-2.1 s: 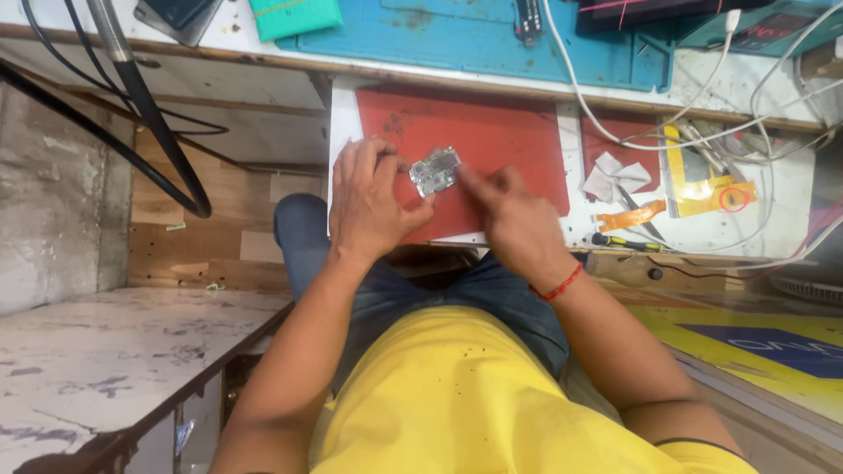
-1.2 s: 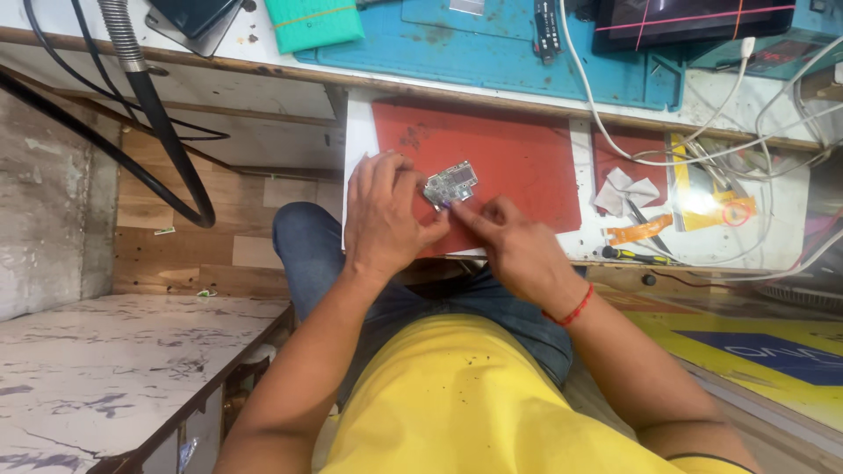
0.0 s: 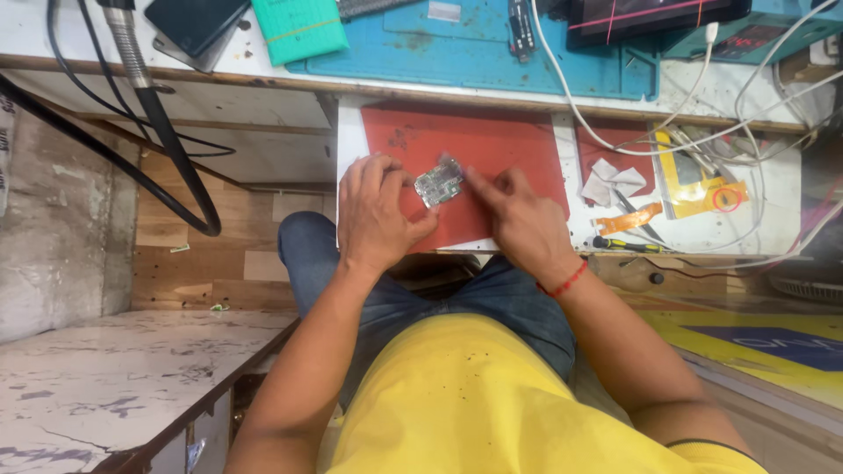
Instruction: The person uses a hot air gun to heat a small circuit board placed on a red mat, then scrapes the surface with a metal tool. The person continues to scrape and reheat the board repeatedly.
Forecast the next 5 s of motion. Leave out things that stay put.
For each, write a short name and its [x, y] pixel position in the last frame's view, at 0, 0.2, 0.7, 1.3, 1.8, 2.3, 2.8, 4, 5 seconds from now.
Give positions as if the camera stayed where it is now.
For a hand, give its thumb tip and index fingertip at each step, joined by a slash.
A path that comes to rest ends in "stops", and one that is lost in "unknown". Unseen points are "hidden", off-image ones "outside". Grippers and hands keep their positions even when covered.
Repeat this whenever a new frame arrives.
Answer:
purple toothbrush: [482, 191] [480, 196] [473, 211] [476, 203] [484, 199] [479, 190] [483, 186] [481, 194] [482, 182]

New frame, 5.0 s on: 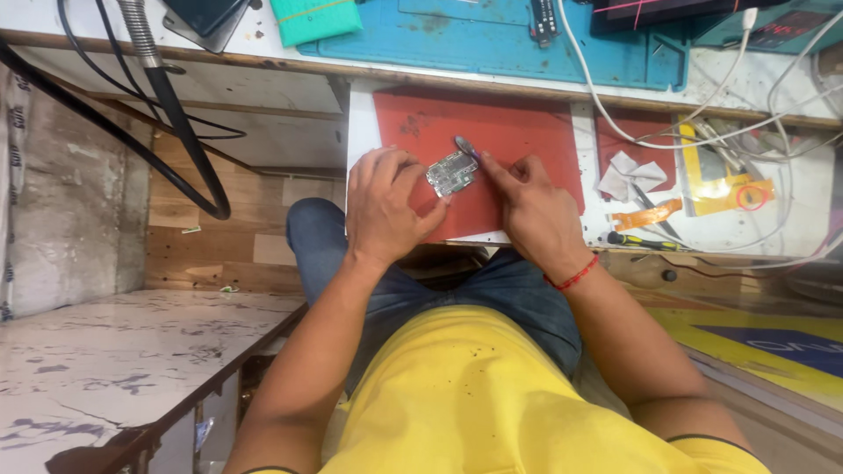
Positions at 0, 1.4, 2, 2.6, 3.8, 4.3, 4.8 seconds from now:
purple toothbrush: [497, 172] [486, 195] [488, 190] [483, 200] [478, 210] [482, 203] [488, 181]

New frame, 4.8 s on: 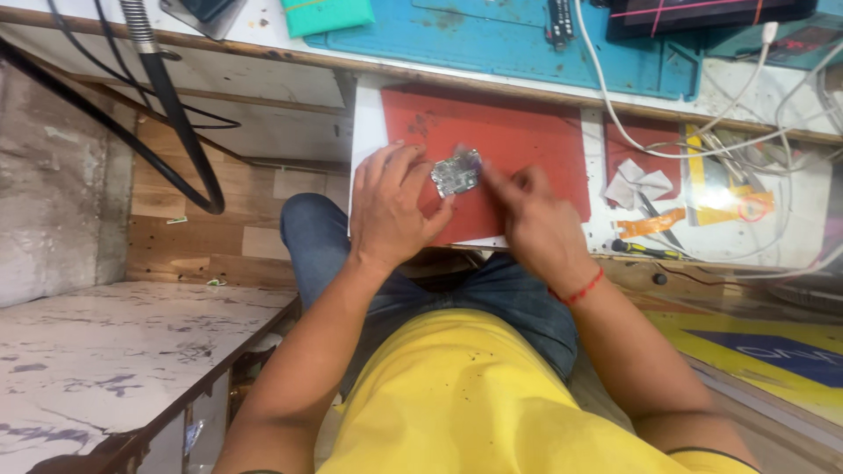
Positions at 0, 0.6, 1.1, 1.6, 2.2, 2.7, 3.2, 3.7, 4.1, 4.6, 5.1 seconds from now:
purple toothbrush: [499, 184] [482, 214] [485, 199] [502, 185] [477, 204] [500, 189] [488, 180] [512, 179] [493, 194] [500, 180] [503, 172]
right hand: [510, 212]/[481, 170] [504, 222]/[470, 179] [503, 215]/[474, 175] [511, 211]/[483, 169] [498, 212]/[462, 170] [518, 215]/[484, 172] [510, 218]/[480, 171] [520, 210]/[492, 170] [509, 205]/[480, 172] [514, 202]/[487, 165] [514, 206]/[482, 166]

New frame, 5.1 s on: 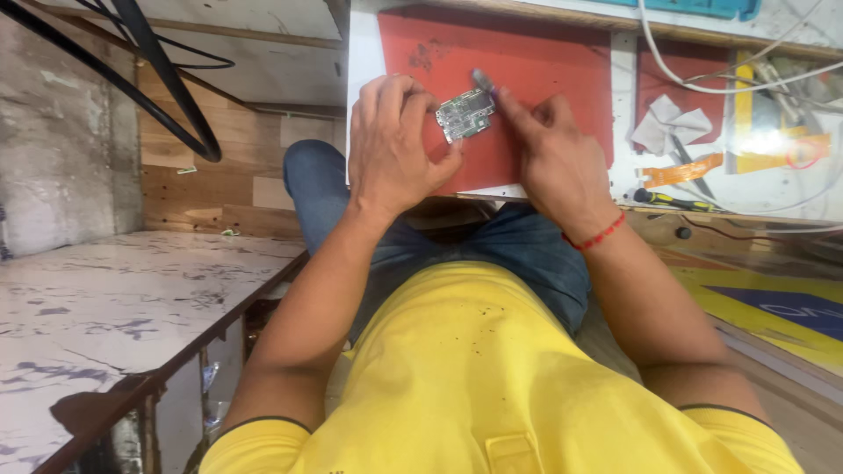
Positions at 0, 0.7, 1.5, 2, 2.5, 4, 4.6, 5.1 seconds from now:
purple toothbrush: [518, 115] [507, 127] [498, 102] [508, 115] [525, 124] [504, 158] [518, 124] [504, 137]
left hand: [456, 145]/[433, 109] [447, 141]/[423, 104] [441, 136]/[419, 110] [448, 141]/[424, 114] [463, 152]/[441, 110] [457, 141]/[436, 99] [455, 151]/[435, 112] [454, 144]/[427, 111]
right hand: [529, 154]/[495, 108] [518, 151]/[489, 95] [507, 148]/[481, 91] [516, 155]/[490, 97] [532, 168]/[502, 117] [525, 165]/[490, 113] [525, 162]/[492, 116] [517, 156]/[489, 110]

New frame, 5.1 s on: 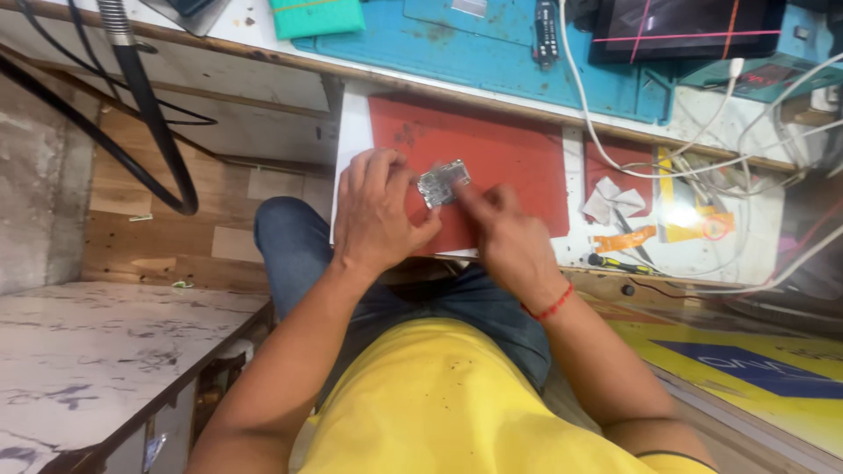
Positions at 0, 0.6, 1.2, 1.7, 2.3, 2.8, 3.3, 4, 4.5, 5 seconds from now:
purple toothbrush: [477, 204] [471, 210] [471, 200] [458, 211] [475, 196] [484, 182] [490, 186] [478, 197] [488, 191] [482, 196]
right hand: [489, 221]/[464, 181] [481, 227]/[457, 196] [488, 220]/[458, 184] [474, 221]/[440, 192] [490, 221]/[460, 182] [489, 205]/[468, 170] [500, 210]/[475, 170] [490, 220]/[465, 185] [503, 218]/[474, 177] [496, 224]/[471, 180]

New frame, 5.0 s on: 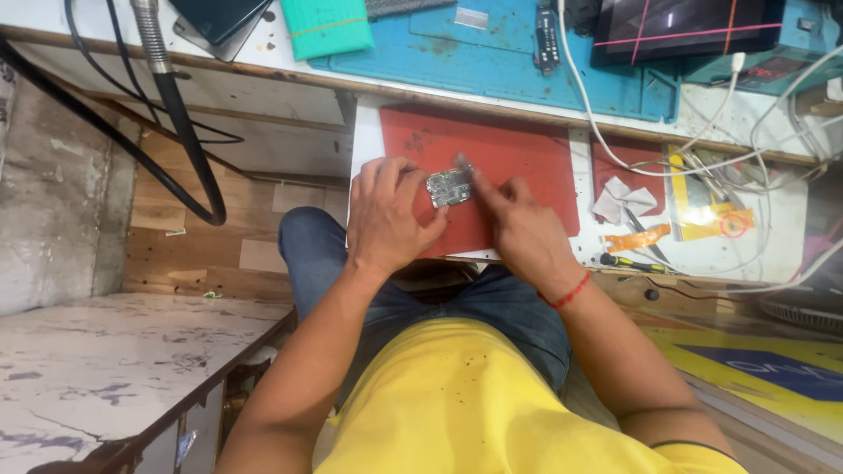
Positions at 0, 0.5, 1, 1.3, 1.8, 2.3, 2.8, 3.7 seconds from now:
purple toothbrush: [489, 192] [478, 217] [535, 169] [542, 178] [561, 191] stops
black hot air gun with hose: [145, 8] [145, 8] [145, 8] outside [453, 220] [387, 222] [390, 214] [389, 221]
left hand: [444, 210]/[427, 177] [442, 214]/[424, 179] [191, 14]/outside outside [432, 290]/[405, 274] [370, 204]/[379, 197] [370, 203]/[381, 200] [378, 213]/[385, 202]
right hand: [504, 220]/[478, 177] [495, 238]/[462, 196] [531, 210]/[548, 175] [528, 212]/[555, 172] [466, 215]/[480, 195] [504, 210]/[510, 172] [490, 202]/[474, 167] [487, 190]/[483, 161]

